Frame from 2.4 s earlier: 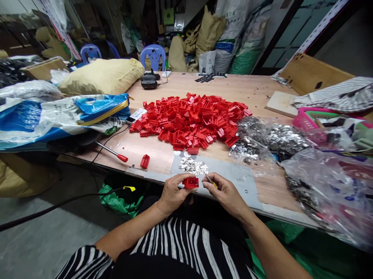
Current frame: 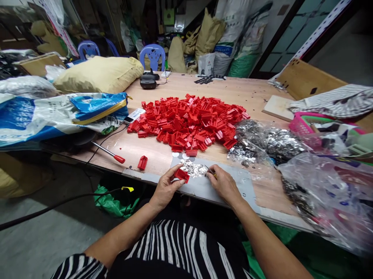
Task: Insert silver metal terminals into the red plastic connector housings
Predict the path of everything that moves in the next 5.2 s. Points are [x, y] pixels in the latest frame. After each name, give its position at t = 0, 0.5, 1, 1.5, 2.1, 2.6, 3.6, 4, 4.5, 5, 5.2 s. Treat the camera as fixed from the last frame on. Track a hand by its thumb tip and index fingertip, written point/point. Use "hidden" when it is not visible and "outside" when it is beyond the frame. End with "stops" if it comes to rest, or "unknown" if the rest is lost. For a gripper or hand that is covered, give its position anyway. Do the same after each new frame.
red plastic connector housing: [182, 176] [186, 176] [188, 178] [185, 179] [189, 187] [189, 192] [185, 178] [188, 179] [190, 181] [181, 182] [182, 182]
small yellow-handled screwdriver: [209, 173] [206, 179] [203, 183] [212, 176] [202, 184] [201, 187] [215, 174] [203, 183] [204, 187] [200, 188] [196, 189]
left hand: [185, 180]/[183, 164] [189, 180]/[187, 165] [191, 181]/[190, 166] [191, 185]/[186, 173] [195, 191]/[196, 181] [195, 200]/[195, 187] [189, 182]/[186, 168] [190, 180]/[189, 166] [191, 184]/[192, 170] [186, 187]/[188, 176] [186, 188]/[190, 177]
right hand: [208, 173]/[208, 173] [199, 178]/[197, 177] [198, 184]/[194, 184] [209, 175]/[207, 173] [193, 184]/[199, 189] [195, 191]/[196, 189] [210, 175]/[210, 176] [199, 184]/[194, 183] [196, 190]/[195, 184] [198, 189]/[192, 184] [194, 189]/[190, 187]

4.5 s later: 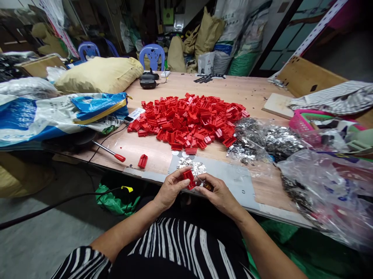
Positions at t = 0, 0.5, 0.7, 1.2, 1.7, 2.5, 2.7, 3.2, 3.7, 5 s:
red plastic connector housing: [189, 178] [181, 179] [182, 180] [182, 180] [182, 180] [184, 178] [183, 178] [184, 178] [182, 178] [147, 162]
small yellow-handled screwdriver: [203, 184] [199, 185] [195, 186] [194, 186] [189, 185] [192, 178] [192, 178] [192, 177] [190, 177] [190, 165]
left hand: [190, 181]/[192, 167] [186, 185]/[187, 174] [186, 186]/[189, 175] [185, 186]/[189, 174] [185, 185]/[188, 175] [180, 172]/[183, 173] [179, 171]/[184, 173] [180, 171]/[184, 172] [178, 170]/[183, 171] [178, 172]/[174, 158]
right hand: [195, 187]/[194, 182] [197, 186]/[192, 182] [194, 186]/[189, 185] [194, 186]/[189, 185] [191, 185]/[188, 186] [193, 182]/[185, 171] [192, 182]/[185, 173] [192, 180]/[185, 173] [191, 180]/[184, 172] [184, 167]/[182, 166]

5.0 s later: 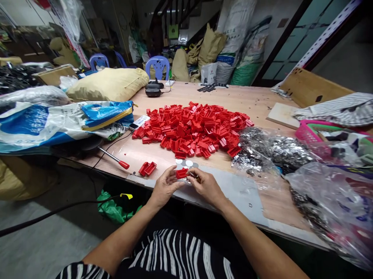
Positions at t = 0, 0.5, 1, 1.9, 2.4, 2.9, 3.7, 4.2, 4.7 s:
red plastic connector housing: [182, 174] [176, 182] [171, 175] [172, 178] stops
small yellow-handled screwdriver: [194, 175] [234, 179] hidden hidden hidden hidden hidden hidden hidden
left hand: [182, 182]/[178, 167] [180, 186]/[175, 177] [174, 178]/[170, 170] [175, 181]/[171, 172] stops
right hand: [188, 177]/[186, 176] [228, 177]/[227, 178] [250, 173]/[248, 165] [244, 167]/[247, 158] [241, 164]/[248, 154] [238, 166]/[244, 157] [254, 163]/[251, 158] [245, 174]/[237, 167] [248, 170]/[243, 164]

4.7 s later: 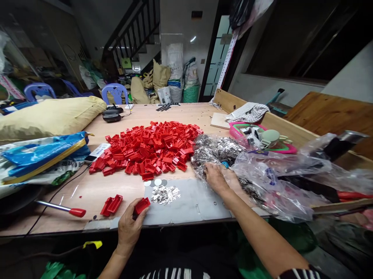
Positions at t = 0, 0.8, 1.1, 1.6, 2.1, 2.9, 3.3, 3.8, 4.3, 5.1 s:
small yellow-handled screwdriver: hidden hidden hidden hidden hidden [208, 184] [192, 184] [186, 185] [184, 184] [207, 180]
handful of small metal terminals: hidden hidden hidden hidden [203, 174] [205, 185] [191, 192] [186, 195] [183, 193] [188, 194]
right hand: [206, 170]/[201, 166] [200, 178]/[195, 171] [198, 179]/[194, 171] [195, 182]/[192, 173] [200, 173]/[201, 171] [201, 182]/[203, 179] [190, 192]/[186, 187] [185, 194]/[180, 189] [183, 196]/[178, 186] [202, 180]/[200, 182]

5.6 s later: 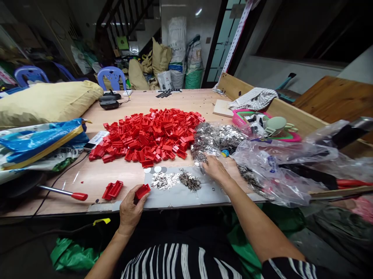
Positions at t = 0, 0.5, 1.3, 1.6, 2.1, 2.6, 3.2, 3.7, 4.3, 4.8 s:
small yellow-handled screwdriver: hidden hidden hidden hidden [211, 166] [192, 178] hidden hidden hidden [212, 160]
right hand: [201, 162]/[203, 153] [200, 161]/[204, 155] [199, 161]/[204, 157] [202, 160]/[204, 157] [208, 165]/[207, 164] [190, 178]/[188, 175] [193, 175]/[191, 169] [226, 167]/[229, 164] [198, 166]/[201, 159] [209, 161]/[207, 160]

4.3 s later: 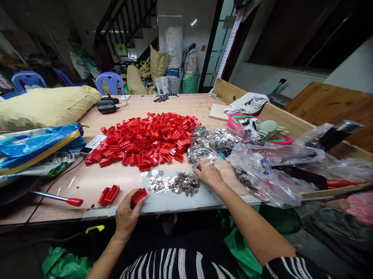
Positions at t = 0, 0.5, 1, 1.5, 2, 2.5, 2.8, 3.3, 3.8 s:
small yellow-handled screwdriver: hidden [208, 163] [208, 176] [209, 174] [209, 172] [212, 171] [213, 170] [215, 169] [207, 177]
right hand: [195, 168]/[197, 162] [205, 163]/[203, 163] [203, 176]/[202, 174] [197, 186]/[195, 179] [205, 172]/[203, 173] [209, 141]/[207, 141] [209, 151]/[209, 146] [212, 171]/[213, 172] [202, 178]/[203, 181]

